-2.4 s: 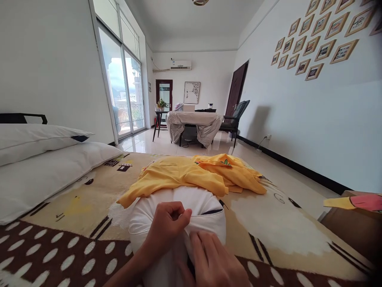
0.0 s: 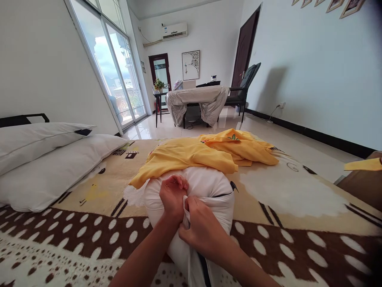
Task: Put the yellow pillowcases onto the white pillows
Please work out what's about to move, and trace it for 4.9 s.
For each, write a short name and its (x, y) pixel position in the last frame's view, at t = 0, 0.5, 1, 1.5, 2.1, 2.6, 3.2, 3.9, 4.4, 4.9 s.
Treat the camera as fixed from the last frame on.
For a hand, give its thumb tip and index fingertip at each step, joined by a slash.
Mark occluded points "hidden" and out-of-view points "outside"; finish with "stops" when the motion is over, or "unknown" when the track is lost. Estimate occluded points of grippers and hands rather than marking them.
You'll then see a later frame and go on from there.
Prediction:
white pillow with navy corners: (190, 215) (190, 216) (193, 215) (199, 215) (196, 209) (194, 209) (194, 210) (183, 200) (186, 214) (196, 217)
left hand: (173, 177)/(179, 184) (181, 175)/(184, 185) (197, 200)/(201, 202) (191, 187)/(190, 199) (212, 198)/(201, 212) (211, 196)/(199, 211) (205, 188)/(200, 207) (161, 167)/(157, 188) (180, 194)/(173, 224) (211, 212)/(194, 231)
right hand: (187, 223)/(184, 215) (194, 220)/(188, 219) (209, 212)/(207, 212) (218, 192)/(226, 199) (205, 205)/(203, 207) (205, 205)/(203, 204) (201, 201)/(207, 207) (174, 252)/(172, 231) unknown

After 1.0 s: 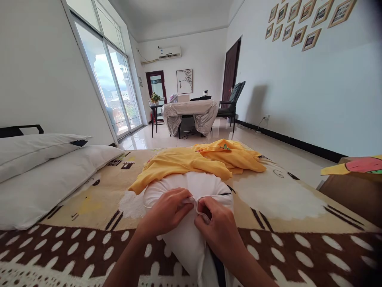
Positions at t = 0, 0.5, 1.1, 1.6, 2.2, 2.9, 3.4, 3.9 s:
white pillow with navy corners: (189, 219) (194, 218) (192, 214) (190, 214) (189, 214) (179, 205) (182, 215) (191, 221)
left hand: (192, 205)/(196, 207) (186, 192)/(186, 204) (205, 202)/(195, 216) (204, 201)/(194, 216) (199, 193)/(195, 212) (159, 175)/(156, 194) (176, 197)/(171, 225) (205, 214)/(190, 233)
right hand: (203, 216)/(201, 216) (210, 196)/(217, 202) (199, 209)/(198, 211) (199, 209)/(197, 209) (196, 205)/(201, 211) (172, 256)/(169, 236) unknown

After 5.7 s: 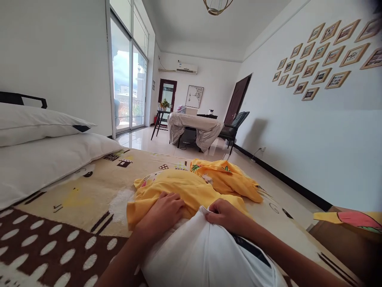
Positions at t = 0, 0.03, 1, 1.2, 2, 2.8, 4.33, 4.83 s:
white pillow with navy corners: (203, 251) (203, 252) (204, 266) (202, 256) (201, 268) (205, 268) (287, 272) outside
yellow cartoon pillowcase: (179, 191) (180, 191) (186, 193) (185, 190) (190, 193) (191, 196) (202, 156) (172, 201)
left hand: (185, 210)/(184, 213) (185, 211)/(184, 212) (188, 211)/(185, 215) (191, 208)/(185, 214) (204, 202)/(203, 203) (151, 220)/(161, 209) (194, 167)/(197, 164) (182, 238)/(190, 234)
right hand: (210, 218)/(219, 220) (210, 220)/(219, 222) (203, 213)/(207, 219) (203, 203)/(207, 209) (200, 225)/(199, 226) (209, 210)/(210, 214) (337, 233)/(349, 268) outside

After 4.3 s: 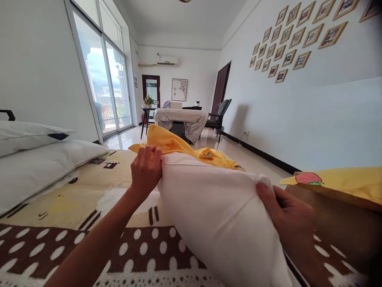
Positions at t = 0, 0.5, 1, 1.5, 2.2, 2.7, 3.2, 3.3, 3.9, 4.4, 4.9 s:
white pillow with navy corners: (221, 217) (241, 245) (192, 248) (180, 279) outside outside outside outside (201, 249) (224, 225) (231, 234)
yellow cartoon pillowcase: (167, 143) (136, 182) (152, 190) (173, 196) (169, 203) (174, 212) (172, 212) (170, 212) (149, 210) (184, 193) (190, 191)
left hand: (158, 154)/(161, 151) (146, 210)/(153, 206) (139, 219)/(139, 222) (159, 208)/(164, 206) (184, 235)/(182, 230) (184, 274)/(183, 246) (184, 264)/(183, 247) (182, 252)/(182, 242) (185, 197)/(179, 206) (188, 236)/(203, 220) (169, 239)/(173, 220)
right hand: (256, 183)/(264, 205) (247, 149)/(273, 173) (179, 192)/(186, 199) (175, 223)/(170, 228) (191, 218)/(186, 218) (207, 240)/(201, 242) unknown

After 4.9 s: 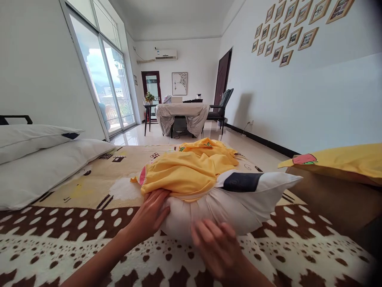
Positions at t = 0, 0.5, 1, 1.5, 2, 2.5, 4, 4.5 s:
white pillow with navy corners: (218, 201) (217, 196) (222, 191) (227, 178) (225, 158) (229, 197) (191, 162) (178, 139)
yellow cartoon pillowcase: (185, 171) (184, 167) (185, 159) (180, 158) (173, 142) (184, 154) (151, 139) (127, 132)
left hand: (168, 208)/(172, 194) (166, 193)/(174, 184) (178, 177)/(183, 176) (174, 176)/(175, 184) (169, 164)/(173, 161) (165, 170)/(171, 171) (158, 150)/(162, 153) (154, 120)/(158, 123)
right hand: (202, 237)/(189, 224) (184, 219)/(176, 205) (181, 203)/(184, 184) (192, 179)/(192, 178) (188, 146)/(189, 146) (179, 186)/(181, 175) (167, 171)/(164, 161) (166, 136)/(160, 124)

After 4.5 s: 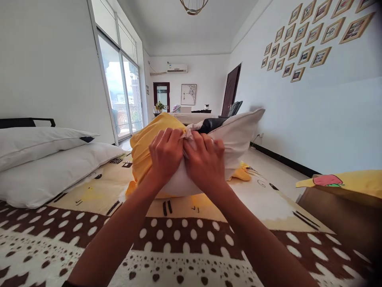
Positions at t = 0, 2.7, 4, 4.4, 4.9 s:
white pillow with navy corners: (200, 153) (218, 224) (239, 210) (215, 205) (192, 199)
yellow cartoon pillowcase: (152, 143) (280, 188) (248, 186) (249, 159) (199, 192)
left hand: (178, 133)/(181, 136) (175, 190)/(175, 190) (185, 198)/(198, 193) (177, 161)/(196, 153) (187, 170)/(187, 178)
right hand: (189, 150)/(183, 137) (212, 212)/(207, 214) (187, 204)/(181, 191) unknown

